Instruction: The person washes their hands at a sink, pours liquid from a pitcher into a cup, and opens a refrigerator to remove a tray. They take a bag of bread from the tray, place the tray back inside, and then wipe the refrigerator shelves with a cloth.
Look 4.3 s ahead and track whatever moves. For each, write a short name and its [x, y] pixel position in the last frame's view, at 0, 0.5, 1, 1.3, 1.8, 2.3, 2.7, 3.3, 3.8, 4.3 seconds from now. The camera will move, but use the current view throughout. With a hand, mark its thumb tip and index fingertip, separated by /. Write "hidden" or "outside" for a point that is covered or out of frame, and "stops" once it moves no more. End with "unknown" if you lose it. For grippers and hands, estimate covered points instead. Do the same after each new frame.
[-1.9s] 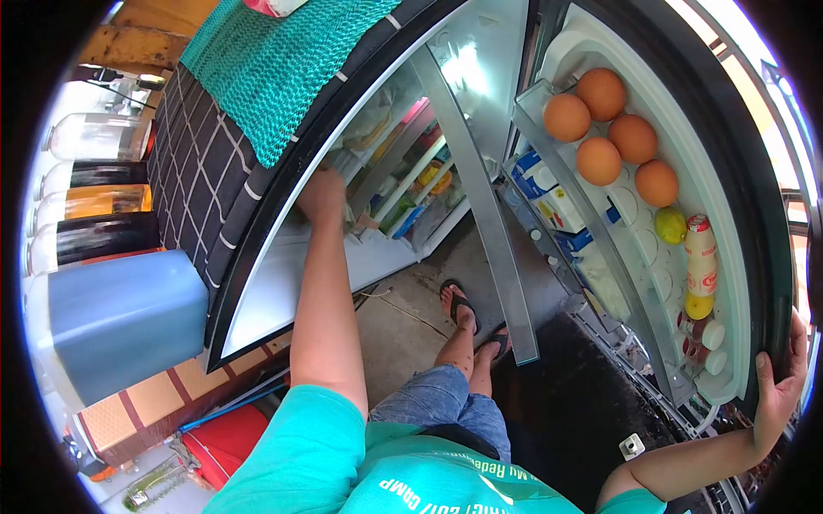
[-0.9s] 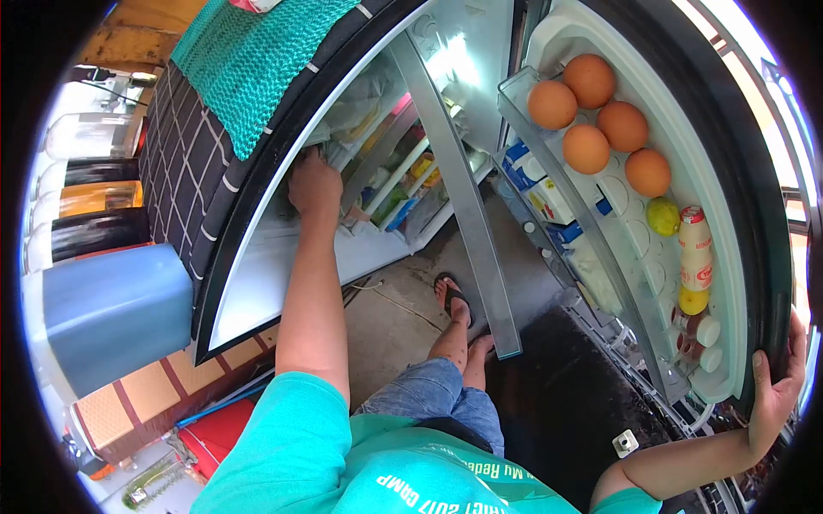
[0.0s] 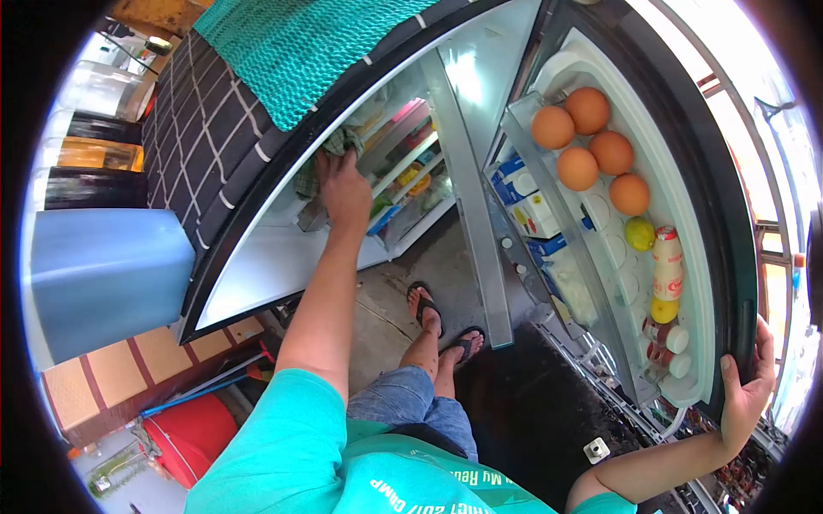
green patterned cloth: [329, 152] [336, 143] [325, 132] [331, 130] [343, 140] [341, 140] [341, 138] [397, 99] [403, 126] [373, 113]
left hand: [353, 165]/[353, 143] [350, 130]/[327, 120] [343, 106]/[311, 98] [347, 109]/[311, 106] [360, 142]/[334, 136] [352, 137]/[324, 132] [352, 127]/[319, 129] [415, 103]/[393, 98] [401, 92]/[377, 76] [380, 122]/[372, 121]

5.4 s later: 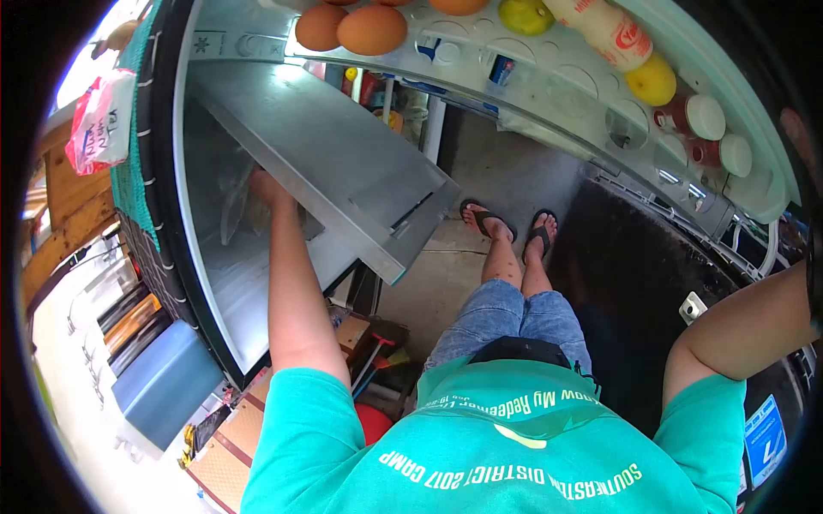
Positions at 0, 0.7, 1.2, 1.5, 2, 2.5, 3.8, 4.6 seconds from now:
green patterned cloth: hidden [252, 176] [293, 199] [301, 204] [291, 214] [409, 281] hidden [372, 272]
refrigerator door with egg rack: [579, 90] [569, 68] [565, 70] [565, 69] [566, 66] outside stops
gray freezer compartment flap: [332, 161] [332, 161] [332, 161] [332, 161] [332, 161] [332, 161] [289, 188] [328, 196]
left hand: [288, 148]/[281, 146] [235, 183]/[230, 173] [308, 197]/[300, 187] [312, 218]/[309, 205] [292, 220]/[275, 208] [401, 298]/[399, 280] [386, 352]/[386, 336] [364, 288]/[356, 267]

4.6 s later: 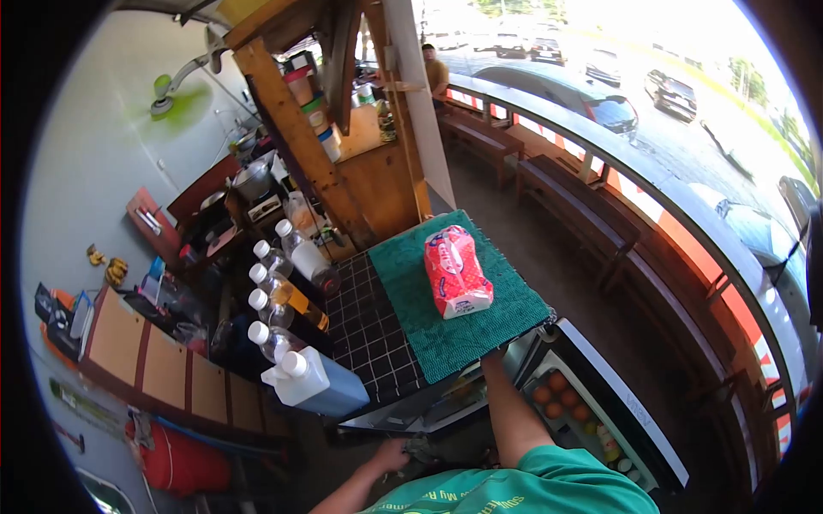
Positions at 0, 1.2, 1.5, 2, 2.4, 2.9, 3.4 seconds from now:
green patterned cloth: [419, 451] [422, 457] [411, 466] [404, 467] [374, 490] [343, 510] outside
refrigerator door with egg rack: [598, 411] [598, 411] [598, 411] [598, 411] [598, 411] [585, 398] [583, 417]
left hand: [409, 452]/[413, 441] [411, 463]/[416, 453] [397, 473]/[400, 466] [392, 474]/[395, 466] [380, 498]/[380, 494] outside outside
right hand: [489, 322]/[487, 316] [480, 324]/[482, 320] [481, 327]/[484, 323] [481, 339]/[486, 333] [484, 460]/[485, 443] [567, 376]/[589, 362] [586, 410]/[619, 414]

